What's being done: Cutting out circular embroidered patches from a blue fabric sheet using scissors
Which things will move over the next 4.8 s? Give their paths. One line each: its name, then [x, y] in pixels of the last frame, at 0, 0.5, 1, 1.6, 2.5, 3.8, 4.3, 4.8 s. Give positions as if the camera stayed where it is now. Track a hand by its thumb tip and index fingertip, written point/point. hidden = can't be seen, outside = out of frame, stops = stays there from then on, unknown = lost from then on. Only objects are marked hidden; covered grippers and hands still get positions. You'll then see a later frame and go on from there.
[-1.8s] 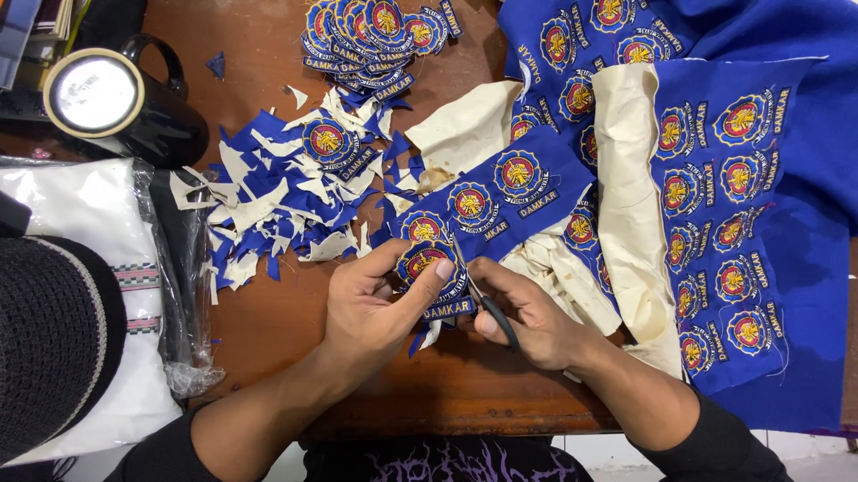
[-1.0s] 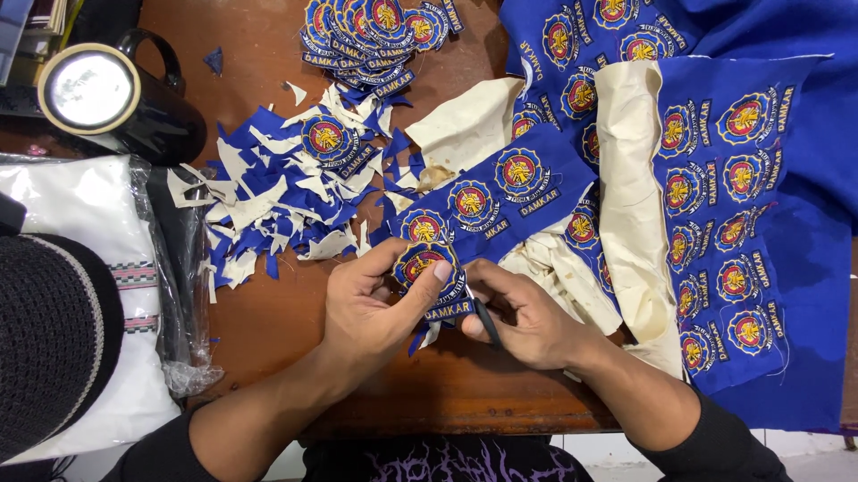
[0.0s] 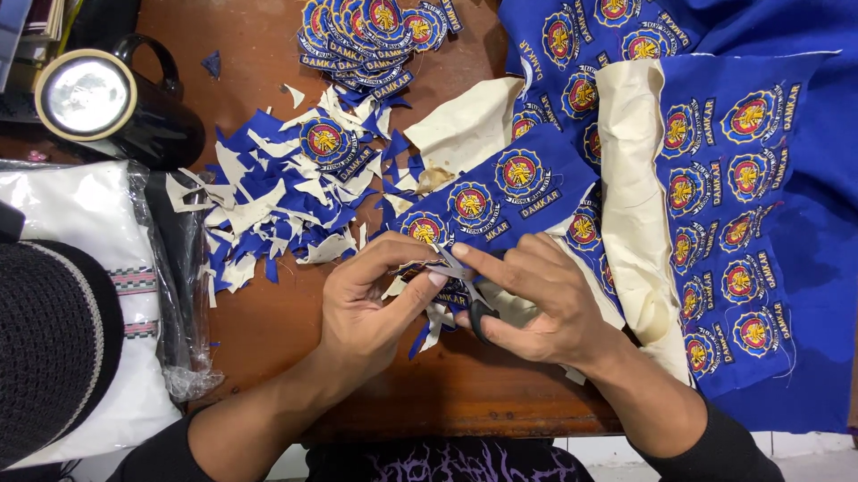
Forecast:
black-handled scissors: [465, 280] [467, 282] [488, 276] [513, 259] [571, 217] [519, 255] [526, 253] [560, 232]
round embroidered DAMKAR patch: [426, 278] [427, 279] [429, 276] [444, 276] [444, 251] [454, 297] [458, 290] [454, 248]
left hand: [439, 272]/[440, 261] [444, 275]/[447, 264] [437, 271]/[440, 254] [440, 261]/[445, 248] [447, 258]/[445, 250] [477, 288]/[464, 257] [397, 228]/[410, 205] [425, 247]/[429, 243]
right hand: [459, 314]/[454, 248] [462, 313]/[458, 253] [473, 306]/[475, 237] [468, 282]/[479, 232] [515, 230]/[538, 198] [465, 296]/[479, 246] [472, 281]/[487, 239] [492, 250]/[515, 217]

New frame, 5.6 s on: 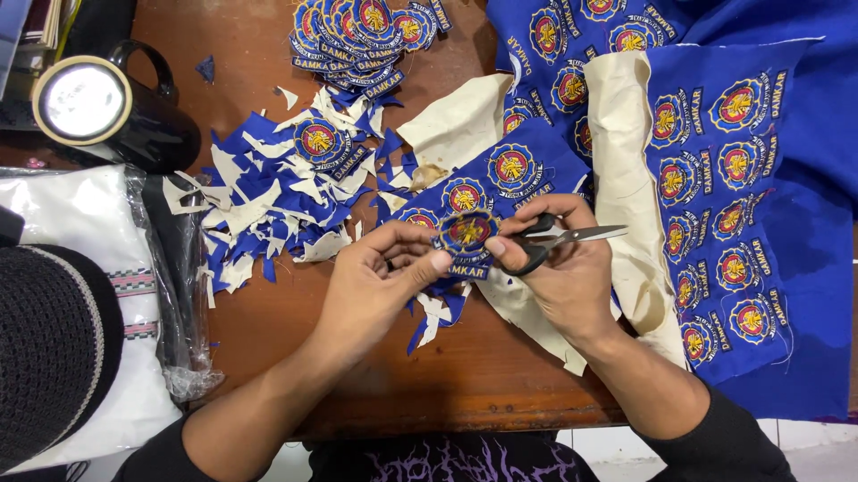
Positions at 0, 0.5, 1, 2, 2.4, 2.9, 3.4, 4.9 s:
black-handled scissors: [556, 237] [540, 243] [548, 243] [540, 246] [543, 246] [536, 244] [534, 242] [494, 212]
round embroidered DAMKAR patch: [468, 238] [462, 231] [468, 229] [459, 232] [458, 233] [456, 225] [460, 250] hidden
left hand: [447, 255]/[440, 238] [448, 255]/[449, 255] [441, 257]/[446, 251] [431, 253]/[445, 272] [444, 257]/[449, 266] [438, 252]/[443, 257] [447, 266]/[440, 260] [257, 22]/[268, 49]
right hand: [494, 239]/[523, 212] [475, 256]/[498, 217] [485, 248]/[509, 223] [480, 252]/[501, 227] [484, 251]/[505, 226] [468, 255]/[488, 227] [475, 253]/[495, 226] [444, 223]/[467, 204]

